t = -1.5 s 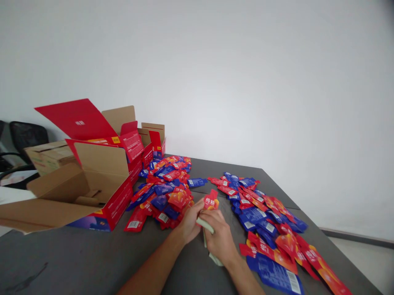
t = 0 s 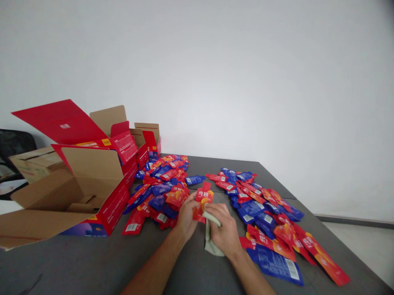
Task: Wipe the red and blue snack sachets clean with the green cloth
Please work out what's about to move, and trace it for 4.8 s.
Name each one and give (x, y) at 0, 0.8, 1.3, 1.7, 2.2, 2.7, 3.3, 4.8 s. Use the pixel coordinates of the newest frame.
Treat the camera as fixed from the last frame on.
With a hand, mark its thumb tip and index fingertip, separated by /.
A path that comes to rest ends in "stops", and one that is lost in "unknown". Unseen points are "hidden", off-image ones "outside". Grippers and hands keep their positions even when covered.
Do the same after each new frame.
pale green cloth: (212, 235) (213, 230) (213, 232) (214, 240) (218, 241) (226, 240) (263, 264) (228, 238)
red snack sachet: (203, 203) (207, 213) (207, 214) (203, 206) (198, 200) (198, 205) stops
red snack sachet: (270, 243) (270, 243) (270, 243) (270, 243) (270, 243) (270, 243) hidden (211, 211)
blue snack sachet: (277, 265) (277, 265) (277, 265) (277, 265) (277, 265) (277, 265) hidden (213, 226)
left hand: (245, 207)/(246, 196) (249, 204)/(255, 206) (249, 204)/(255, 206) (246, 210)/(251, 197) (242, 211)/(247, 202) (256, 222)/(258, 209) (316, 276)/(325, 251) (246, 214)/(253, 210)
right hand: (255, 220)/(247, 213) (260, 215)/(252, 206) (258, 220)/(248, 210) (254, 224)/(242, 221) (263, 219)/(254, 213) (274, 217)/(267, 210) (316, 237)/(305, 226) (267, 211)/(262, 206)

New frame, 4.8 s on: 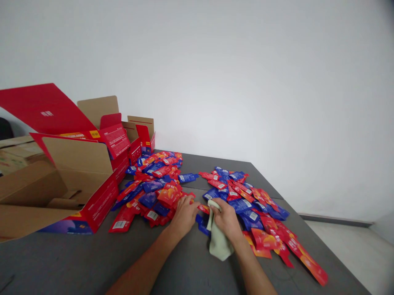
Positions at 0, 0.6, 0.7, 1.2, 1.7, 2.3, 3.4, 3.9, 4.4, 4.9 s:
pale green cloth: (219, 236) (207, 236) (207, 236) (208, 230) (210, 232) (198, 229) (196, 213) (208, 199) (192, 217) (192, 219)
red snack sachet: (202, 209) (202, 204) (204, 203) (192, 203) (198, 206) (187, 202) (194, 202) (199, 217) (194, 203) (191, 203)
left hand: (237, 212)/(245, 209) (243, 205)/(245, 197) (245, 207)/(251, 202) (234, 199)/(237, 200) (240, 203)/(241, 199) (229, 198)/(228, 192) (227, 194)/(238, 198) (235, 199)/(250, 203) (228, 194)/(240, 199) (231, 197)/(238, 198)
right hand: (258, 210)/(254, 204) (252, 209)/(252, 206) (253, 207)/(254, 206) (257, 207)/(255, 199) (255, 205)/(257, 205) (239, 222)/(249, 197) (244, 224)/(230, 211) (257, 213)/(249, 199) (244, 225)/(228, 216) (243, 230)/(226, 225)

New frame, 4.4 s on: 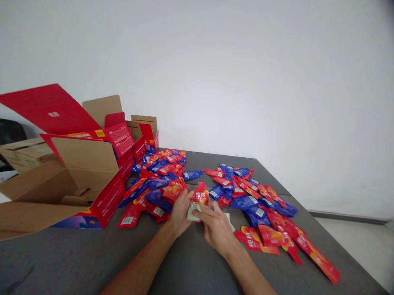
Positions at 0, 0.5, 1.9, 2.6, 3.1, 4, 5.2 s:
pale green cloth: (198, 213) (198, 215) (204, 215) (219, 220) (220, 220) (223, 229) (206, 220)
red snack sachet: (199, 199) (197, 200) (195, 214) (194, 206) (195, 208) (199, 190) (197, 188)
left hand: (233, 190)/(245, 195) (236, 193)/(243, 194) (231, 192)/(240, 188) (234, 189)/(237, 186) (250, 196)/(247, 178) (235, 196)/(242, 187) (243, 224)/(243, 221)
right hand: (249, 221)/(233, 212) (249, 226)/(231, 221) (243, 218)/(233, 206) (262, 212)/(253, 204) (262, 213)/(255, 204) (263, 213)/(257, 204) (249, 231)/(241, 223)

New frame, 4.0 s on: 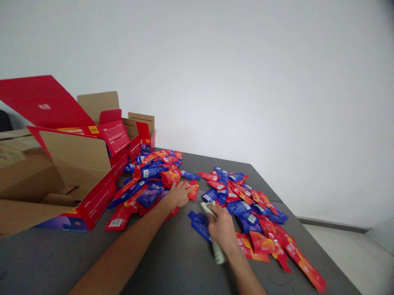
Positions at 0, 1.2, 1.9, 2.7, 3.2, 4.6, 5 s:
pale green cloth: (214, 234) (197, 223) (222, 237) (196, 219) (213, 223) (222, 229) (225, 229)
blue snack sachet: (201, 225) (189, 222) (202, 215) (197, 215) (198, 220) (167, 193) (167, 193)
left hand: (228, 199)/(236, 190) (235, 228)/(235, 225) (237, 223)/(241, 220) (229, 225)/(232, 225) (233, 234)/(240, 215) (253, 214)/(258, 202) (249, 225)/(253, 215)
right hand: (256, 218)/(250, 209) (241, 236)/(233, 227) (264, 218)/(256, 207) (238, 239)/(230, 230) (258, 229)/(249, 217) (268, 221)/(261, 210) (269, 219)/(263, 208)

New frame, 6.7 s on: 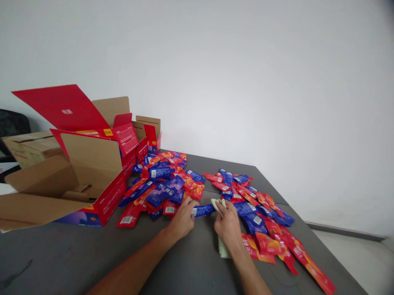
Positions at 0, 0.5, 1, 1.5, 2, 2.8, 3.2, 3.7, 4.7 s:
pale green cloth: (220, 228) (216, 224) (219, 228) (211, 219) (210, 222) (236, 231) (230, 231) (234, 230) (215, 218)
blue snack sachet: (203, 211) (201, 212) (203, 216) (200, 215) (181, 190) stops
red snack sachet: (255, 250) (255, 250) (255, 250) (255, 250) (255, 250) (255, 250) (255, 250) (229, 235) (207, 214)
left hand: (234, 219)/(243, 211) (236, 220)/(241, 211) (237, 224)/(240, 204) (236, 224)/(242, 210) (225, 200)/(230, 197) (269, 257)/(274, 249) (276, 269)/(280, 258) (270, 259)/(274, 243) (244, 226)/(249, 223)
right hand: (264, 215)/(259, 205) (258, 220)/(252, 209) (263, 225)/(255, 217) (255, 226)/(247, 218) (254, 222)/(245, 212) (280, 222)/(272, 214) (275, 219)/(267, 208) (277, 216)/(269, 207) (259, 227)/(252, 217)

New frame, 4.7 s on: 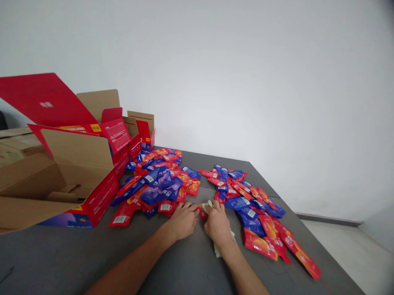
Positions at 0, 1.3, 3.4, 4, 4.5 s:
pale green cloth: (211, 215) (222, 223) (207, 222) (221, 221) (217, 225)
red snack sachet: (203, 211) (209, 212) hidden (210, 217) (207, 209)
right hand: (255, 222)/(248, 213) (265, 206)/(262, 197) (256, 234)/(247, 229) (268, 224)/(261, 218) (263, 215)/(254, 205)

